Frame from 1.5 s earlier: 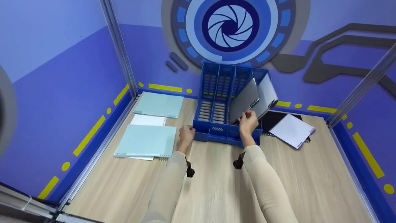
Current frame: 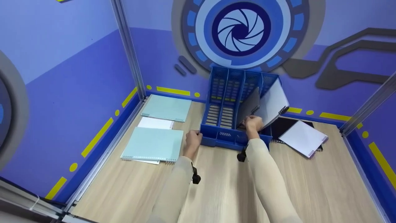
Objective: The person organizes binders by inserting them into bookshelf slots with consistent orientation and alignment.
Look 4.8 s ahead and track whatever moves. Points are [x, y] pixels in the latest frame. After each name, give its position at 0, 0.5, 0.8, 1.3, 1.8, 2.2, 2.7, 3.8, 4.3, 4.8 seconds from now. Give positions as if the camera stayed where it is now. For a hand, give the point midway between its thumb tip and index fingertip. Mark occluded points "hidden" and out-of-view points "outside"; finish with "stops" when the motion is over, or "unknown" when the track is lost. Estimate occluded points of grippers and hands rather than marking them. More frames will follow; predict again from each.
left hand: [202, 137] [202, 137] [201, 138] [189, 137] [145, 153] [133, 156] [137, 157] [135, 160] [138, 164] [141, 169]
right hand: [248, 120] [248, 117] [249, 120] [238, 137] [222, 157] [209, 166] [196, 169] [185, 168] [185, 164] [180, 159]

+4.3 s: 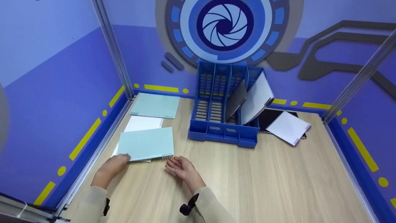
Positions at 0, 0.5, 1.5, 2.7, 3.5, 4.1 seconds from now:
mint green spiral notebook: [146, 144] [150, 144] [157, 146] [187, 122] [225, 117] [238, 118]
left hand: [130, 163] [133, 168] [146, 173] [171, 148] [199, 139] [192, 130]
right hand: [177, 159] [172, 155] [169, 151] [196, 133] [230, 129] [243, 132]

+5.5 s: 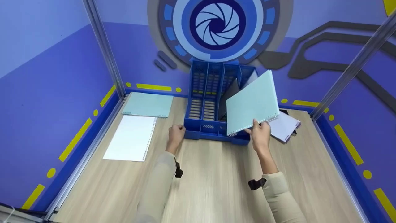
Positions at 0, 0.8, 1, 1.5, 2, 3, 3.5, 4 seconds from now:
mint green spiral notebook: [253, 104] [251, 92] [248, 92] [244, 91] [236, 95] [234, 99] [234, 96] [232, 93]
right hand: [256, 119] [251, 111] [249, 111] [244, 107] [237, 109] [240, 115] [239, 110] [236, 107]

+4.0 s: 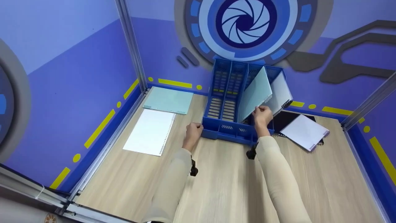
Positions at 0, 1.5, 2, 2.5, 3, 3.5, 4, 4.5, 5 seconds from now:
white spiral notebook: [150, 131] [150, 131] [150, 131] [150, 131] [150, 132] [152, 134] [157, 137] [161, 140] [165, 145]
left hand: [203, 130] [196, 130] [170, 140] [166, 146] [164, 148] [166, 155] [171, 159] [173, 162] [174, 167]
right hand: [258, 110] [234, 136] [228, 143] [213, 153] [204, 152] [200, 151] [189, 149] [183, 147] [181, 146]

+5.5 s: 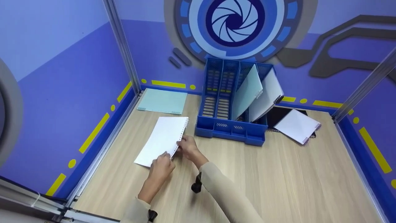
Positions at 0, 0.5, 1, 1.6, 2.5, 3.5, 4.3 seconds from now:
white spiral notebook: [162, 141] [169, 132] [180, 123] [206, 109] [236, 101] [256, 97] [249, 89]
left hand: [172, 165] [177, 157] [184, 152] [186, 146] [201, 129] [197, 131] [197, 130]
right hand: [179, 142] [184, 136] [195, 128] [218, 118] [245, 114] [260, 110] [252, 105]

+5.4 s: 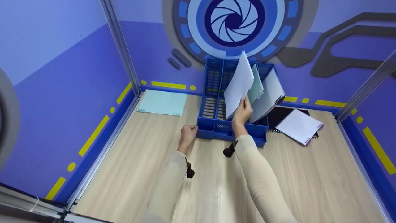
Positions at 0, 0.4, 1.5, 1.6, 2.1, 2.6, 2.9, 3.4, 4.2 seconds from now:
white spiral notebook: [239, 85] [233, 92] [234, 93] [234, 92] [233, 90] [230, 92] stops
right hand: [246, 99] [239, 103] [242, 111] [242, 110] [239, 107] [234, 106] [234, 105] [234, 105] [218, 133]

